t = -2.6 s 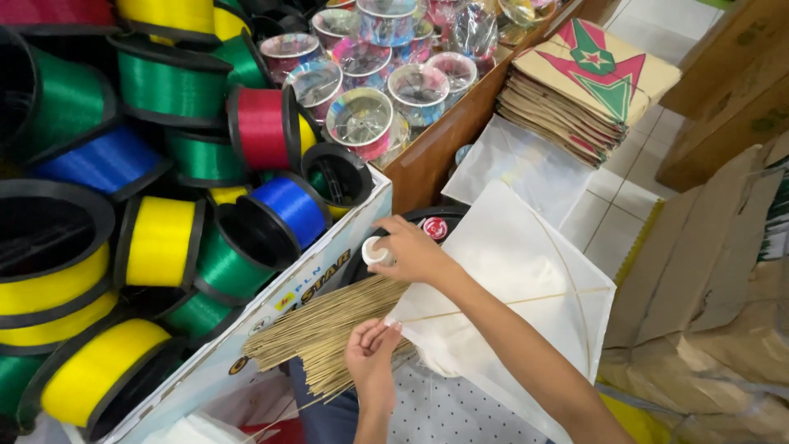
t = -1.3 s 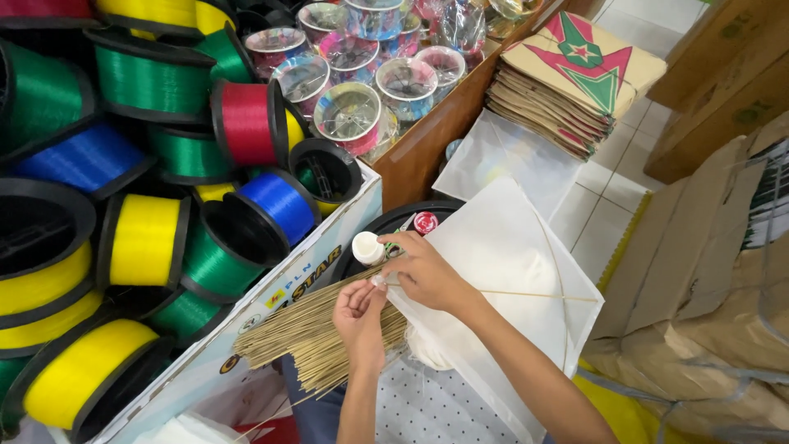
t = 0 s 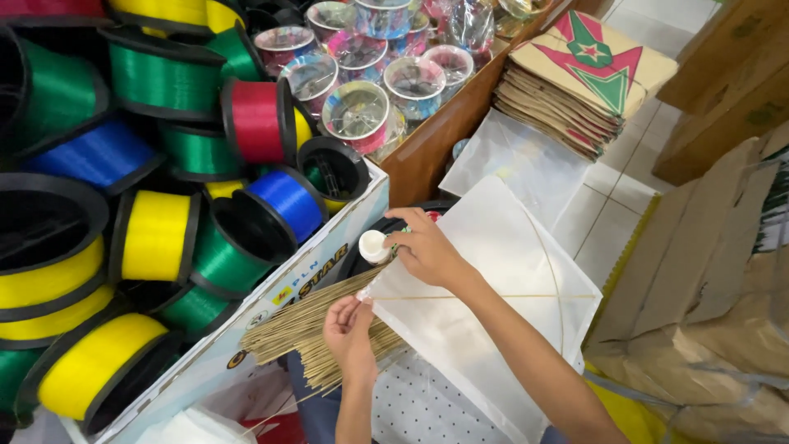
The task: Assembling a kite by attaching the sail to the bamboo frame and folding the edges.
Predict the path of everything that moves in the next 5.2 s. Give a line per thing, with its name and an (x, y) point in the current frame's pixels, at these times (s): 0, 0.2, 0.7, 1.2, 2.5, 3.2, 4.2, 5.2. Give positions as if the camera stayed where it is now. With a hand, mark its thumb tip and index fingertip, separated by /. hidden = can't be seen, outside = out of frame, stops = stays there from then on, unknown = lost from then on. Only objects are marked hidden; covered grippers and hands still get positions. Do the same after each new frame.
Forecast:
left hand: (369, 302)/(356, 297) (359, 306)/(348, 303) (359, 304)/(348, 302) (360, 303)/(351, 295) (365, 305)/(354, 298) (368, 307)/(356, 299) (361, 311)/(350, 306) (356, 316)/(346, 310)
right hand: (403, 245)/(387, 251) (378, 246)/(375, 252) (383, 247)/(373, 251) (396, 260)/(383, 272) (426, 239)/(413, 247) (435, 233)/(425, 238) (413, 235)/(392, 232) (388, 241)/(377, 238)

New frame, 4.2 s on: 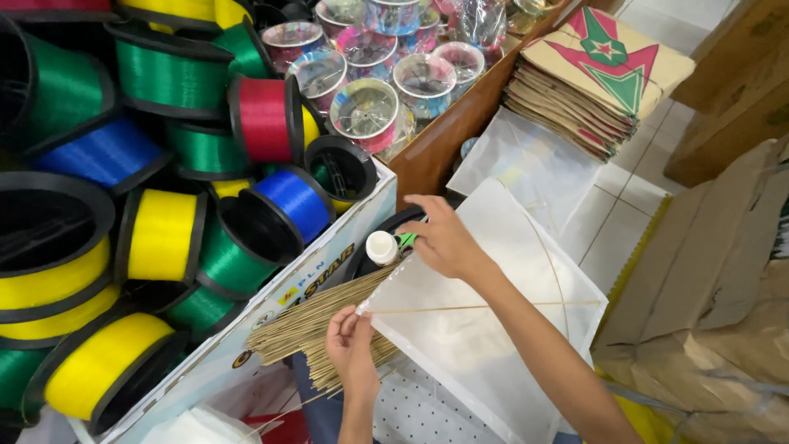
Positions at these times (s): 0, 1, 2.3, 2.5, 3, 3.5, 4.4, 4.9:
right hand: (421, 237)/(400, 233) (396, 242)/(384, 238) (501, 182)/(479, 190) (506, 181)/(480, 186) (498, 189)/(474, 195) (490, 200)/(466, 206) (482, 213)/(458, 214) (472, 223)/(446, 226)

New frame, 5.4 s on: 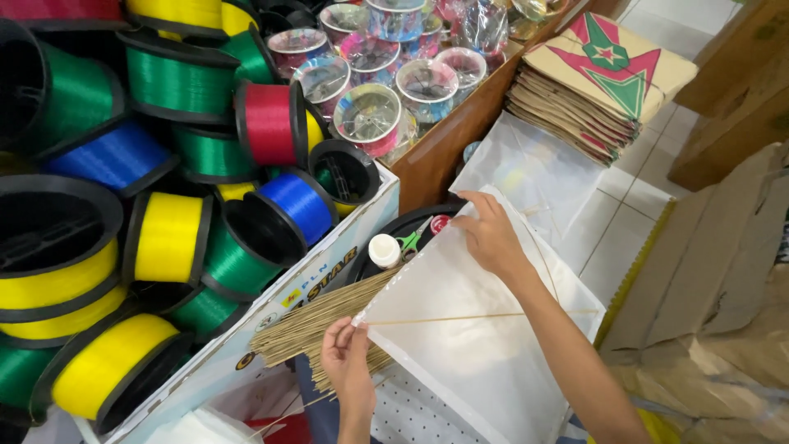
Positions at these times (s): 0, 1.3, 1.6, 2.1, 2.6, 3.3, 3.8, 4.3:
left hand: (363, 324)/(352, 318) (359, 326)/(349, 321) (359, 326)/(348, 321) (360, 326)/(349, 321) (364, 324)/(352, 318) (367, 310)/(355, 303) (369, 301)/(358, 295) (371, 297)/(361, 292)
right hand: (477, 226)/(452, 226) (406, 246)/(389, 245) (454, 238)/(433, 239) (454, 237)/(436, 239) (449, 247)/(430, 249) (454, 244)/(433, 242) (458, 243)/(437, 243) (476, 236)/(447, 227)

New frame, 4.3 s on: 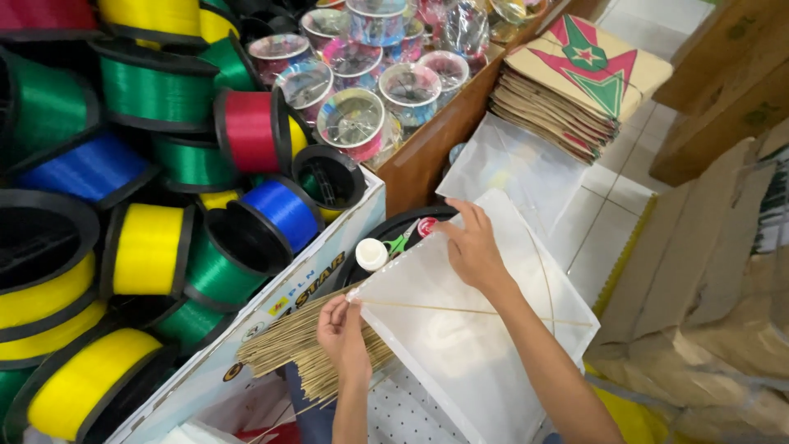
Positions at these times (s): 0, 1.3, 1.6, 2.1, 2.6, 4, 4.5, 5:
left hand: (357, 302)/(347, 297) (352, 298)/(341, 294) (367, 288)/(356, 282) (383, 278)/(368, 267) (380, 278)/(366, 261) (374, 279)/(352, 268) (371, 277)/(373, 273) (376, 277)/(376, 273)
right hand: (461, 237)/(431, 229) (501, 194)/(480, 197) (441, 223)/(423, 221) (395, 270)/(382, 257) (394, 270)/(379, 264) (528, 196)/(526, 184) (518, 200)/(522, 182) (522, 195)/(526, 178)

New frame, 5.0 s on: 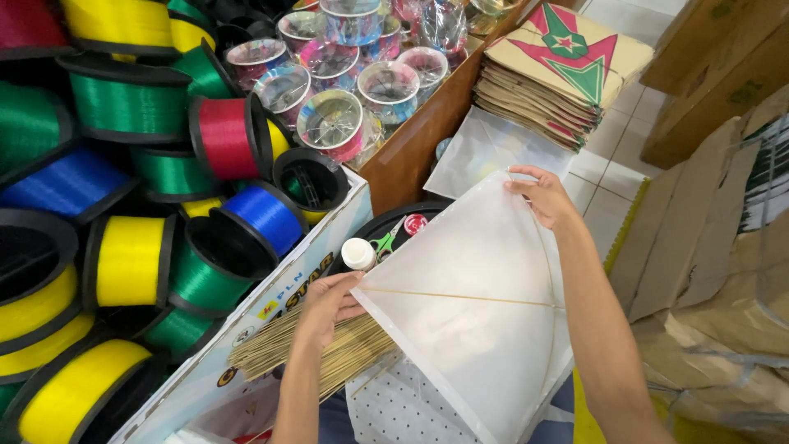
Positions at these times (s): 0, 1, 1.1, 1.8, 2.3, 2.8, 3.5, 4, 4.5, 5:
left hand: (363, 276)/(364, 272) (363, 279)/(362, 268) (361, 278)/(360, 267) (361, 290)/(358, 278) stops
right hand: (507, 187)/(512, 171) (516, 170)/(518, 148) (518, 171)/(519, 149) (413, 212)/(397, 205) (359, 257)/(356, 257) (383, 245)/(362, 244) (510, 183)/(479, 183) (513, 181)/(482, 174) (506, 186)/(477, 183) (503, 192)/(472, 185)

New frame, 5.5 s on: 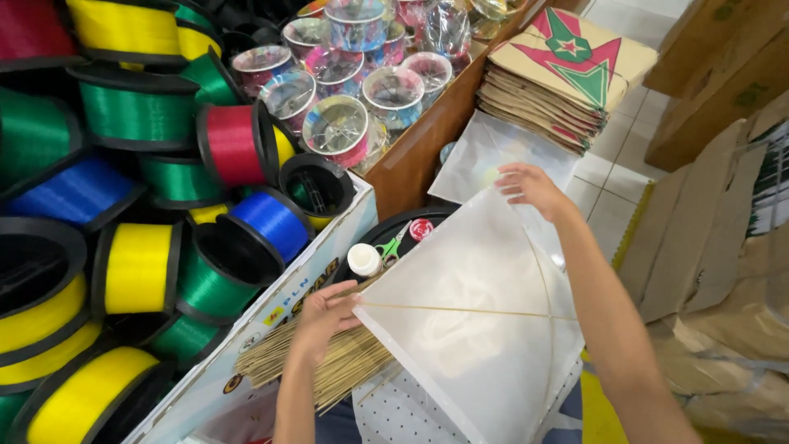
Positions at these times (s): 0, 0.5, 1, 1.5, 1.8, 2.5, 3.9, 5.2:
right hand: (515, 181)/(499, 173) (503, 183)/(494, 169) (500, 180)/(496, 165) (501, 184)/(505, 167) (507, 181)/(509, 165) (501, 180)/(499, 158) (504, 184)/(503, 167) (494, 193)/(491, 172)

